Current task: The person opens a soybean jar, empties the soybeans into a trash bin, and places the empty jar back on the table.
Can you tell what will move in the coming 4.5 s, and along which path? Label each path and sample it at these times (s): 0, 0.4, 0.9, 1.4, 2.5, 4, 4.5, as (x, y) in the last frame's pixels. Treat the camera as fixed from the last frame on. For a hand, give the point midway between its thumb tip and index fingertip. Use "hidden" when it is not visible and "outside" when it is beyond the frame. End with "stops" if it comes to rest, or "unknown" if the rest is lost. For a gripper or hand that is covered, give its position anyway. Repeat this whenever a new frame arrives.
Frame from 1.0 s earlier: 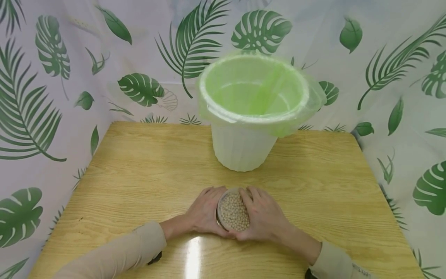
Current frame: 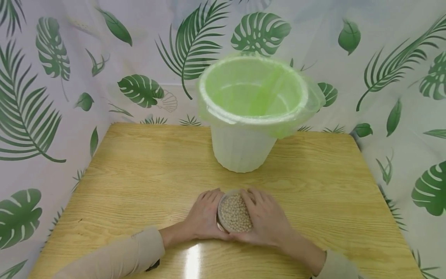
translucent round plastic lid: (239, 211) (239, 211) (240, 210) (241, 213) (241, 211) (283, 203) (286, 205)
right hand: (240, 205) (241, 205) (242, 205) (242, 208) (241, 205) (280, 198) (282, 198)

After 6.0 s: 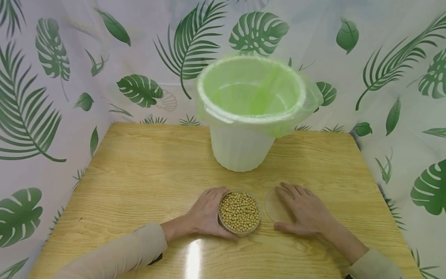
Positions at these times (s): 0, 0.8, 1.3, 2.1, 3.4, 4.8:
clear round plastic jar: (239, 213) (237, 212) (232, 208) (233, 207) (225, 198) (185, 126)
yellow soybeans: (239, 212) (237, 210) (232, 207) (233, 206) (225, 196) (186, 123)
left hand: (239, 207) (238, 206) (233, 204) (232, 201) (223, 200) (186, 133)
right hand: (277, 199) (274, 194) (269, 192) (268, 192) (270, 180) (282, 118)

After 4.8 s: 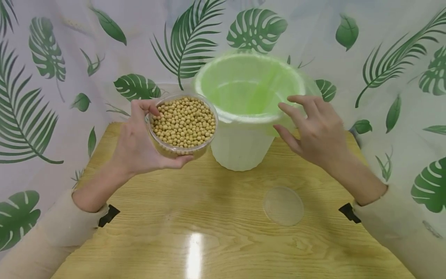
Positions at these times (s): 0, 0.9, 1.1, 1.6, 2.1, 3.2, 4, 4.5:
clear round plastic jar: (183, 126) (196, 66) (204, 64) (218, 67) (224, 74) (228, 78) stops
yellow soybeans: (183, 123) (196, 64) (205, 63) (218, 67) (226, 75) (231, 82) (233, 85) (234, 87)
left hand: (184, 134) (199, 74) (208, 71) (223, 73) (231, 80) (235, 83) stops

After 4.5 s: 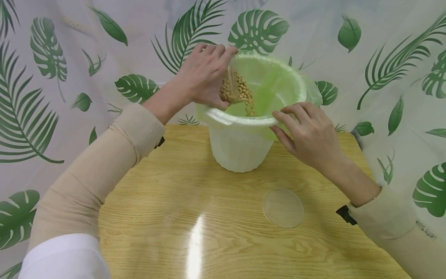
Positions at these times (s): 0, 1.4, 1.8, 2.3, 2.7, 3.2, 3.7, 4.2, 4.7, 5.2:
clear round plastic jar: (231, 78) (228, 75) (227, 73) (226, 70) (226, 67) (228, 64) (229, 62) (231, 61) (233, 61) (235, 62)
left hand: (239, 83) (240, 84) (239, 81) (239, 81) (240, 79) (241, 74) (242, 73) (239, 74) (237, 80) (239, 80)

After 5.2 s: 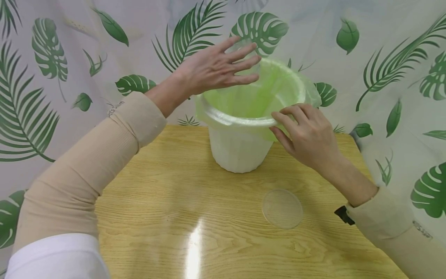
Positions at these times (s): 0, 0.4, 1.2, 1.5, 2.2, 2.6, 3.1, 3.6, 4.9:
clear round plastic jar: (235, 63) (235, 63) (224, 61) (219, 62) (220, 63) (227, 61) (230, 61) (210, 64) (187, 120)
left hand: (239, 81) (240, 80) (236, 70) (229, 74) (231, 75) (237, 73) (239, 78) (219, 76) (190, 127)
right hand: (275, 121) (275, 122) (275, 121) (276, 121) (275, 121) (275, 122) (275, 122) (276, 122) (279, 136)

